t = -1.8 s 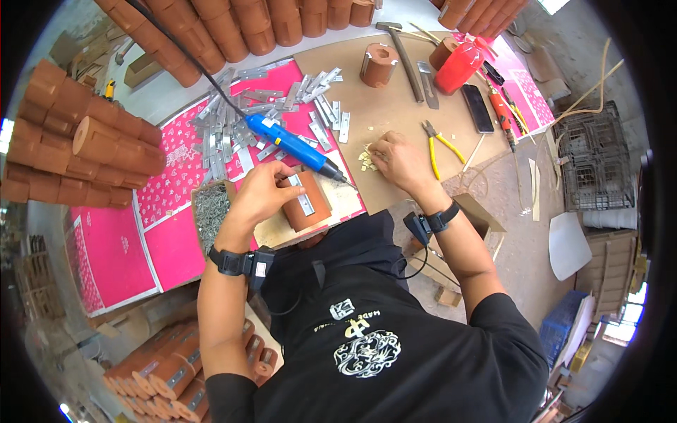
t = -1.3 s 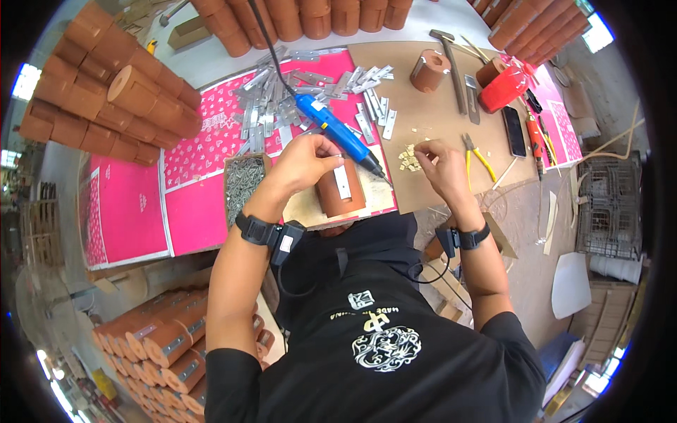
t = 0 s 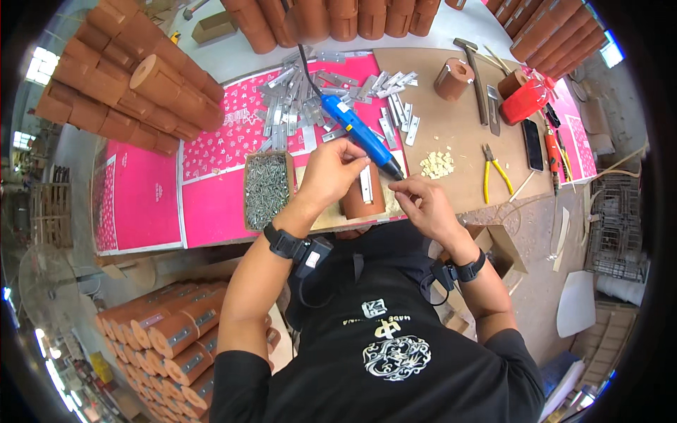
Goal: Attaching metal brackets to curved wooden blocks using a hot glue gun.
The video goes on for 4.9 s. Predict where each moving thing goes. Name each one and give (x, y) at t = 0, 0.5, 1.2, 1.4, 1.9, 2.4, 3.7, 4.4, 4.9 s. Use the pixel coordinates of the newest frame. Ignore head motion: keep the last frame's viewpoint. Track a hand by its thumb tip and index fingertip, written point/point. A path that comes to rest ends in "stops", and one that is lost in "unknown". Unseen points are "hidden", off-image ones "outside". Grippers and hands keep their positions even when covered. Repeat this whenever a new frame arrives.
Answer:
blue electric screwdriver: (358, 131) (361, 122) (350, 114) (380, 106) (426, 126) (440, 138) (438, 131) (483, 150) (475, 147)
small screw: hidden hidden hidden hidden hidden hidden (295, 190) (372, 200) (375, 195)
left hand: (368, 162)/(363, 159) (361, 163)/(354, 157) (358, 162)/(351, 157) (358, 165)/(351, 162) (362, 160)/(353, 160) (294, 183)/(288, 172) (302, 191)/(300, 181) (366, 204)/(367, 201) (370, 201)/(368, 195)
right hand: (401, 195)/(396, 188) (387, 144)/(387, 126) (353, 142)/(358, 117) (370, 132)/(370, 112) (398, 131)/(406, 119) (409, 138)/(418, 125) (406, 135)/(413, 117) (456, 151)/(445, 122) (427, 154)/(423, 126)

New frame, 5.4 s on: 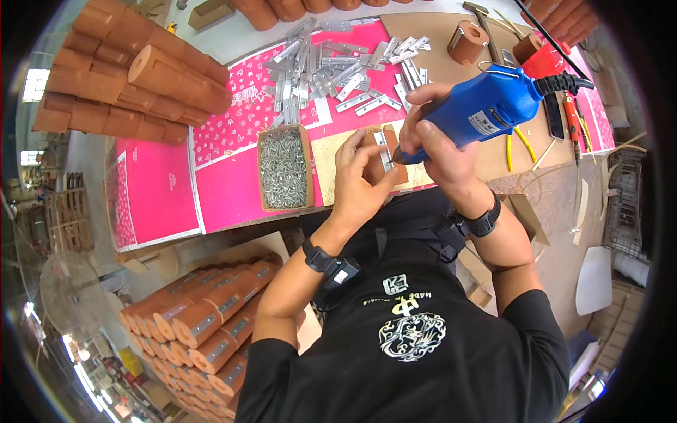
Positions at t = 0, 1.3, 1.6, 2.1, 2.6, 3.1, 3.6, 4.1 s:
blue electric screwdriver: (476, 112) (501, 122) (456, 117) (449, 107) (452, 104) (493, 81) (499, 81) (493, 87)
left hand: (395, 175)/(383, 147) (311, 156)/(304, 144) (298, 161)/(293, 152) (297, 157)/(296, 151) (291, 156)/(290, 152) (313, 150)/(313, 142) (379, 163)/(379, 156) (385, 158)/(384, 150)
right hand: (417, 125)/(412, 98) (464, 117)/(463, 95) (421, 121)/(427, 107) (417, 114)/(421, 103) (421, 113)/(423, 99) (460, 82)/(455, 70) (460, 82)/(448, 62) (442, 92)/(437, 70)

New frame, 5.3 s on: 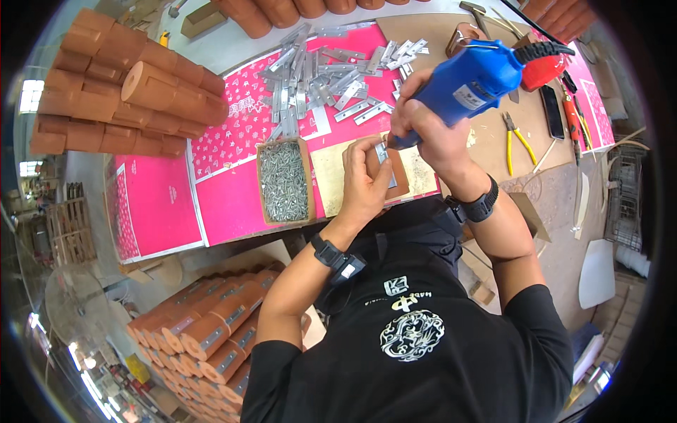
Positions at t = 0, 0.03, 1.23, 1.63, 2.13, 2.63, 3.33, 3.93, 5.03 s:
blue electric screwdriver: (458, 90) (460, 88) (470, 89) (464, 86) (460, 90) (451, 89) (456, 110) (444, 129) (453, 127)
left hand: (385, 163)/(376, 140) (386, 163)/(377, 141) (385, 161)/(381, 148) (387, 162)/(382, 149) (385, 161)/(372, 139) (404, 168)/(378, 140) (320, 300)/(315, 285) (362, 215)/(352, 196) (377, 197)/(360, 137)
right hand: (405, 105)/(404, 90) (407, 104)/(405, 88) (420, 99)/(416, 80) (414, 99)/(409, 80) (406, 106)/(404, 87) (395, 114)/(395, 98) (398, 136)/(388, 95) (414, 146)/(417, 116) (422, 133)/(426, 120)

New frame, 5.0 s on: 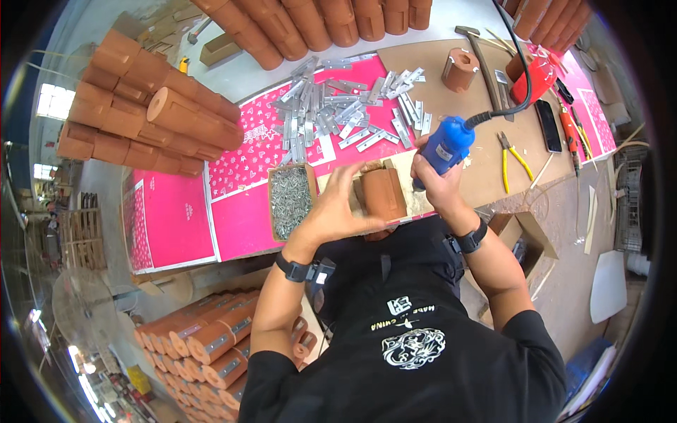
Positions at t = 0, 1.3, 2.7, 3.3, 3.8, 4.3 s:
blue electric screwdriver: (444, 148) (443, 164) (449, 158) stops
left hand: (376, 218)/(360, 162) (338, 157)/(339, 149) (387, 192)/(379, 165) (387, 224)/(374, 164) (392, 223)/(375, 167) (307, 204)/(303, 198)
right hand: (415, 156)/(419, 143) (412, 169)/(418, 154) stops

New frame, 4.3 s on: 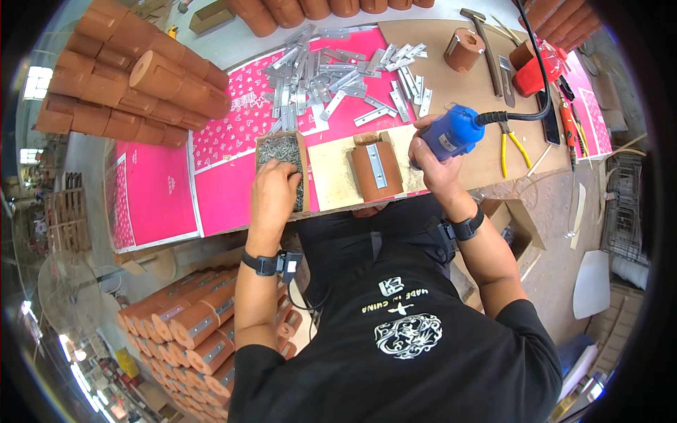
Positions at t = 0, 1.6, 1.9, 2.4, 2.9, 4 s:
blue electric screwdriver: (449, 135) (424, 133) (411, 149) (509, 133) (502, 137) (465, 125)
small screw: hidden (352, 132) (359, 126) (374, 173) (389, 183) (387, 174)
left hand: (296, 176)/(292, 171) (352, 135)/(355, 130) (358, 132)/(360, 126) (374, 179)/(374, 169) (386, 189)/(386, 184) (388, 183)/(382, 170)
right hand: (413, 141)/(420, 124) (403, 156)/(404, 149) (396, 169)/(400, 156) (465, 142)/(458, 115) (451, 146)/(445, 116) (410, 142)/(407, 115)

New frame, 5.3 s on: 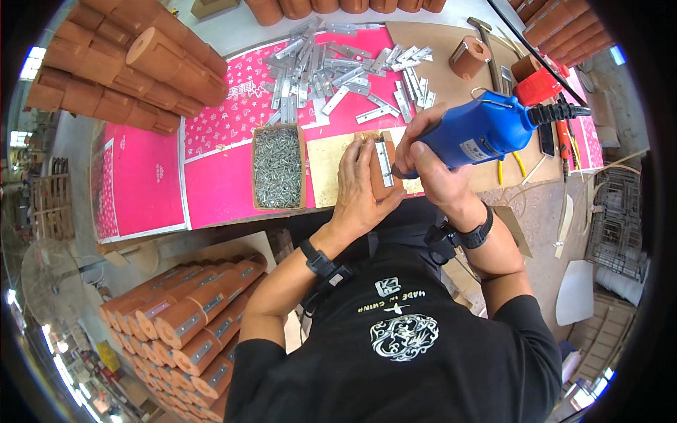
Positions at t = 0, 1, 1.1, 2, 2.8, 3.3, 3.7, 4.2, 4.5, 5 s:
blue electric screwdriver: (472, 133) (500, 141) (481, 137) (458, 140) (499, 107) (490, 107) (468, 97) (463, 102) stops
small screw: hidden hidden hidden hidden (380, 166) (382, 165) (383, 147) (381, 152) (387, 150) hidden
left hand: (399, 191)/(369, 141) (300, 168)/(294, 153) (289, 169)/(283, 157) (279, 157)/(275, 154) (375, 174)/(375, 170) (379, 173)/(377, 167) (381, 156)/(378, 147) (382, 161)/(379, 150) (380, 163)/(370, 139) (383, 171)/(374, 142)
right hand: (410, 148)/(414, 127) (458, 141)/(460, 119) (442, 139)/(445, 121) (426, 145)/(429, 131) (462, 110)/(450, 87) (450, 111)/(442, 91) (422, 103)/(421, 82) (411, 110)/(410, 90) (411, 112)/(410, 92) (411, 114)/(408, 98)

